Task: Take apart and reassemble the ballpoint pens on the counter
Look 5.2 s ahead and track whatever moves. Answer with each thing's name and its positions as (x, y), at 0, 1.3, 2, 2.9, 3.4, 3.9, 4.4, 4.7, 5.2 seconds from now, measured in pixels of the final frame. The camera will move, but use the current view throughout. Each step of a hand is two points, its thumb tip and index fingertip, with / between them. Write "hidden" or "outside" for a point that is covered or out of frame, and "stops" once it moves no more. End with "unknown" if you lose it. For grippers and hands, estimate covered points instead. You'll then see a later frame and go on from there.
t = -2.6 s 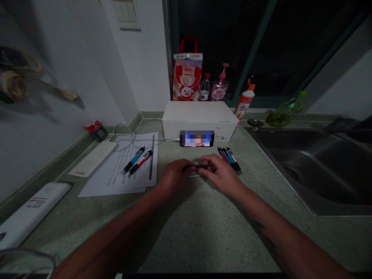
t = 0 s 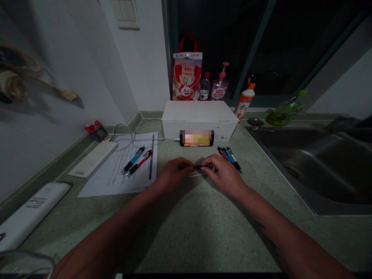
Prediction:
black pen grip section: (198, 167) (198, 166) (199, 166) (194, 168) (204, 184) stops
left hand: (191, 168)/(193, 169) (192, 167)/(193, 166) (192, 166)/(194, 167) (193, 171)/(196, 170) (194, 181)/(196, 181) (184, 171)/(187, 173) (182, 173)/(184, 177) (186, 174)/(188, 178) (193, 171)/(193, 175)
right hand: (203, 168)/(202, 168) (202, 167)/(200, 166) (201, 169)/(199, 166) (202, 167)/(202, 176) (204, 173)/(204, 175) (206, 172)/(205, 175) (206, 172)/(206, 175) (204, 173)/(205, 177) (203, 168)/(201, 166)

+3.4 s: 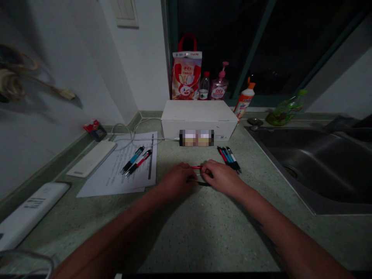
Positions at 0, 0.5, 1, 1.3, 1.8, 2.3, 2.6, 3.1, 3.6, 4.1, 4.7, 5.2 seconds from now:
red pen barrel: (196, 167) (197, 167) (197, 167) (197, 167) (198, 167) (199, 168) (199, 164) (198, 163) (199, 164) (199, 165) (209, 159) (208, 160)
thin white pen refill: (198, 175) (198, 175) (198, 175) (198, 175) (198, 175) (198, 175) (198, 175) (198, 175) (198, 175) (198, 175) (199, 173) (197, 160)
left hand: (193, 181)/(195, 181) (184, 171)/(187, 173) (181, 173)/(184, 176) (186, 174)/(188, 178) (193, 171)/(193, 174) (188, 169)/(189, 172) (184, 159)/(188, 158) (188, 159)/(187, 158) (189, 159)/(188, 160) (194, 166)/(194, 161) (188, 171)/(189, 174) (185, 163)/(189, 163)
right hand: (204, 173)/(203, 174) (205, 172)/(205, 175) (206, 171)/(205, 175) (204, 173)/(204, 176) (202, 168)/(200, 166) (206, 168)/(205, 168) (204, 167)/(203, 167) (204, 167)/(202, 167) (203, 169)/(202, 168) (201, 168)/(197, 166) (208, 162)/(206, 159) (208, 162)/(204, 160)

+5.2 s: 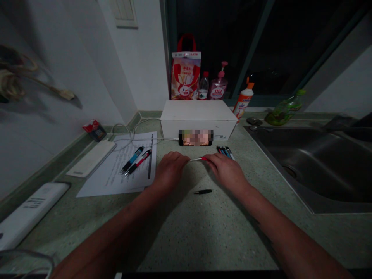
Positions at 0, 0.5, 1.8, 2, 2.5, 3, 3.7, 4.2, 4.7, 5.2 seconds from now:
black pen grip section: (205, 191) (205, 191) (183, 155) (189, 161) (188, 159) (190, 164) (192, 165) stops
red pen barrel: (207, 160) (208, 158) (205, 157) (204, 158) (203, 161) (201, 164) stops
thin white pen refill: (196, 160) (201, 150) (199, 156) (196, 161) (197, 160) hidden hidden hidden hidden hidden
left hand: (184, 162)/(188, 162) (200, 173)/(199, 167) (181, 156)/(185, 154) (186, 161)/(190, 161) (184, 160)/(188, 159) (188, 165)/(192, 164) (190, 166)/(192, 161) (189, 165)/(190, 164) stops
right hand: (207, 162)/(204, 159) (206, 161)/(203, 154) (211, 162)/(200, 156) (208, 164)/(196, 160) (207, 164)/(197, 159) (202, 166)/(198, 166) stops

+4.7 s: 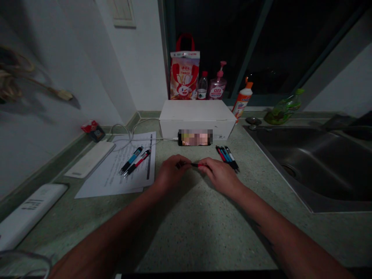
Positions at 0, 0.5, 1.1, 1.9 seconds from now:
black pen grip section: (193, 164) (194, 164) (194, 166) (198, 178)
left hand: (189, 165)/(189, 165) (189, 165)/(190, 164) (190, 167)/(191, 166) (200, 185)/(199, 185)
right hand: (200, 167)/(198, 167) (201, 167)/(198, 168) (200, 168)/(199, 175) (207, 154)/(212, 153)

